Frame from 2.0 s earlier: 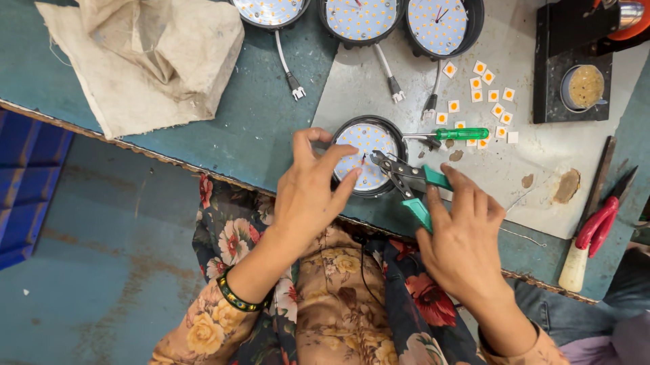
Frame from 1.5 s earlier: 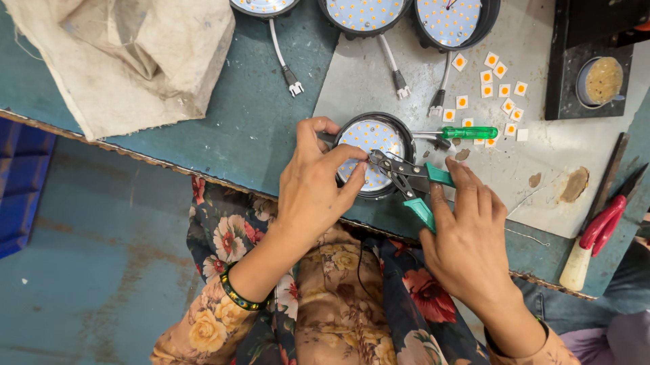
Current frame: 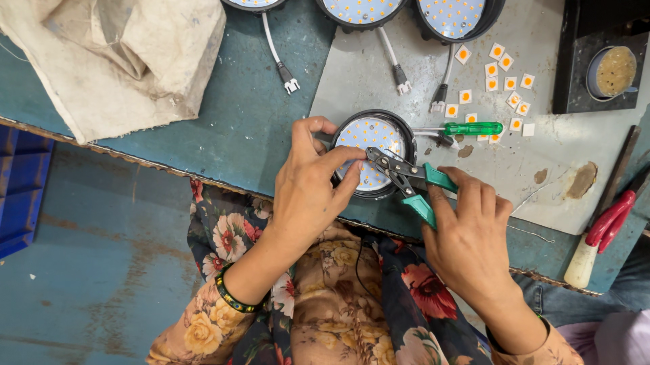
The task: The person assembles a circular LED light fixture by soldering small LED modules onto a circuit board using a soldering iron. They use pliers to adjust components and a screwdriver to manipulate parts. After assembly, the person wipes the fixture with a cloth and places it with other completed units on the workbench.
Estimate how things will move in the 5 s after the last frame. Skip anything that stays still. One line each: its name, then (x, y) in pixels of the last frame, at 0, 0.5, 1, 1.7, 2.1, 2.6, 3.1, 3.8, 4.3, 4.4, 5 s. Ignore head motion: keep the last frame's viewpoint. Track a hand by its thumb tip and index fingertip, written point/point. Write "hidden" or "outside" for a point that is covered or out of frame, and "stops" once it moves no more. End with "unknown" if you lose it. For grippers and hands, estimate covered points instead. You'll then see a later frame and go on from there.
teal-handled wire stripper pliers: (414, 180) (414, 181) (414, 180) (416, 182) (416, 182) (412, 183) (413, 186) (437, 181) (464, 161) (467, 159) outside
left hand: (360, 166)/(359, 155) (360, 166)/(361, 156) (360, 166)/(360, 153) (361, 165)/(362, 153) (363, 170)/(362, 154) (361, 165)/(359, 154) (361, 163)/(357, 157) (363, 158)/(360, 152) (366, 161)/(361, 159) (366, 161)/(360, 157) (372, 154)/(368, 150)
right hand: (428, 227)/(432, 185) (428, 227)/(433, 185) (428, 225)/(433, 185) (415, 213)/(426, 192) (404, 210)/(428, 196) (403, 212)/(427, 198) (404, 219)/(419, 191) (428, 208)/(413, 185) (480, 189)/(440, 193) (482, 187)/(443, 190) outside

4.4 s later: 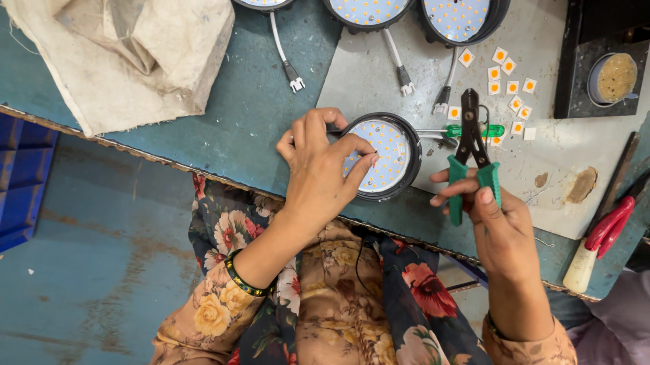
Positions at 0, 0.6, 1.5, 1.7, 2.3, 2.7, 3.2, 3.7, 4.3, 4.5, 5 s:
round black LED light fixture: (379, 156) (384, 152) (387, 138) (385, 140) (369, 149) (370, 142) (369, 143) (368, 144) (376, 147) (375, 146) (371, 144)
teal-handled wire stripper pliers: (471, 160) outside hidden hidden outside hidden hidden hidden hidden hidden hidden
blue-handled soldering iron: hidden outside hidden hidden outside outside (570, 151) (555, 174) (520, 178) (514, 178) (509, 180)
left hand: (372, 160)/(366, 157) (378, 154)/(374, 150) (387, 157)/(379, 139) (380, 149)/(375, 140) (360, 151)/(361, 145) (364, 142)/(363, 143) (364, 141)/(361, 142) (360, 144)/(359, 140) (354, 155)/(366, 146) (353, 156)/(365, 147) (366, 148)/(363, 143)
right hand: (485, 189)/(446, 191) outside (417, 153)/(430, 115) (410, 170)/(418, 131) outside unknown

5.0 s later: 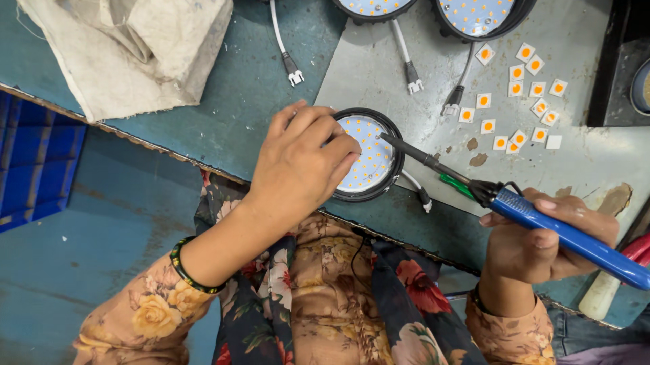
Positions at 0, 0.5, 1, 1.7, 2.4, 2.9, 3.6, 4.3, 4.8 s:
blue-handled soldering iron: (508, 203) (507, 214) (474, 221) (469, 224) (464, 226) (463, 228) (460, 232) (468, 236) (473, 232)
left hand: (353, 158)/(350, 153) (354, 156)/(348, 152) (349, 156)/(343, 152) (347, 159)/(341, 153) (345, 157)/(339, 150) (345, 158)/(339, 152) (346, 160)/(339, 151) (346, 163)/(336, 148) (346, 167)/(344, 142)
right hand: (546, 232)/(567, 210) (550, 247)/(583, 229) (501, 254)/(532, 232) (495, 256)/(526, 235) (490, 260)/(519, 236) (486, 261)/(518, 238) (478, 270)/(510, 243) (489, 272)/(524, 246) (499, 264)/(532, 240)

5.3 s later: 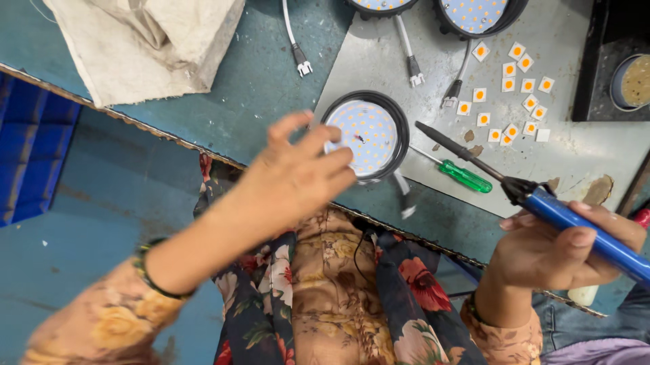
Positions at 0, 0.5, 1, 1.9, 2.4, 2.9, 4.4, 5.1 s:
round black LED light fixture: (364, 136) (367, 118) (367, 109) (367, 109) (394, 141) (389, 162) (379, 160) (379, 151)
green-handled screwdriver: (441, 164) (441, 164) (426, 242) outside outside outside hidden hidden
blue-handled soldering iron: (538, 203) (554, 197) outside (647, 197) (580, 165) (580, 176) (568, 178) (551, 193)
left hand: (333, 179)/(342, 179) (344, 195)/(355, 183) (423, 255)/(435, 248) outside (334, 163)/(355, 157) (373, 174)/(369, 159) (368, 166)/(369, 161) (361, 165)/(366, 153)
right hand: (588, 232)/(586, 215) (609, 229)/(593, 209) outside outside (636, 203)/(621, 177) (631, 212)/(618, 190) (625, 223)/(613, 198) (612, 223)/(605, 205)

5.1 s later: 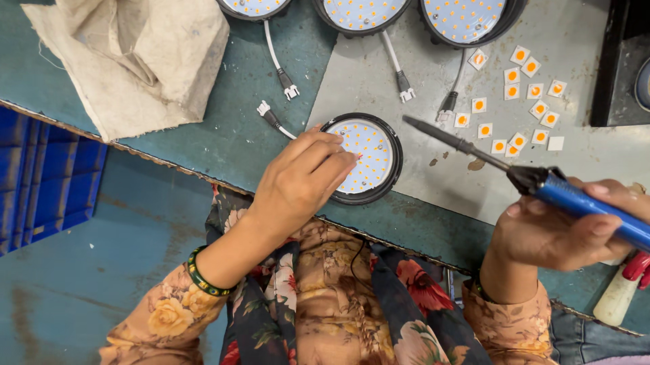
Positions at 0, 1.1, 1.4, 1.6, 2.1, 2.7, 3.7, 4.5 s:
blue-handled soldering iron: (548, 189) (501, 207) (507, 205) (507, 207) (502, 205) (504, 206) (486, 205) (478, 207)
right hand: (611, 220)/(608, 199) (558, 227)/(565, 215) (563, 226)/(570, 213) (566, 229)/(572, 213) (554, 227)/(557, 211) (568, 229)/(569, 210) (536, 221)/(543, 207) (527, 227)/(526, 208)

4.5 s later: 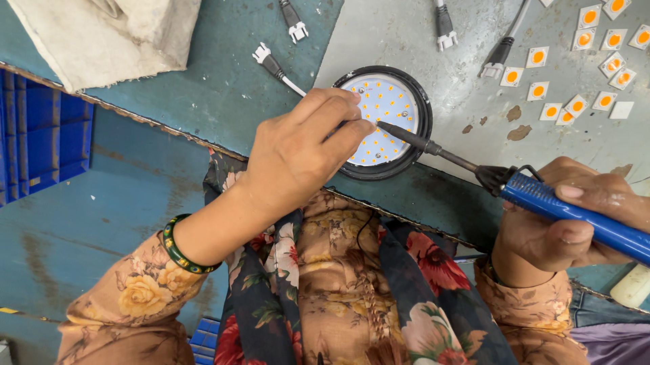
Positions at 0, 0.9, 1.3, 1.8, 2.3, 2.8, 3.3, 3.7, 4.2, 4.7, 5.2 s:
blue-handled soldering iron: (518, 189) (511, 191) (505, 198) (526, 196) (516, 195) (510, 195) (506, 196) (507, 196) (561, 188) outside outside
left hand: (354, 136)/(365, 125) (349, 138)/(365, 120) (351, 137)/(364, 119) (347, 139)/(363, 122) (354, 139)/(363, 126) (350, 141)/(364, 122) (354, 140)/(364, 121) (355, 139)/(365, 121) (353, 135)/(365, 120) (309, 91)/(316, 74) (323, 102)/(329, 85)
right hand: (582, 219)/(580, 192) (561, 228)/(578, 207) (548, 236)/(573, 214) (592, 234)/(600, 216) (576, 233)/(582, 210) (563, 229)/(575, 208) (558, 235)/(571, 208) (562, 236)/(578, 216) (649, 234)/(617, 193) outside/(633, 183) outside

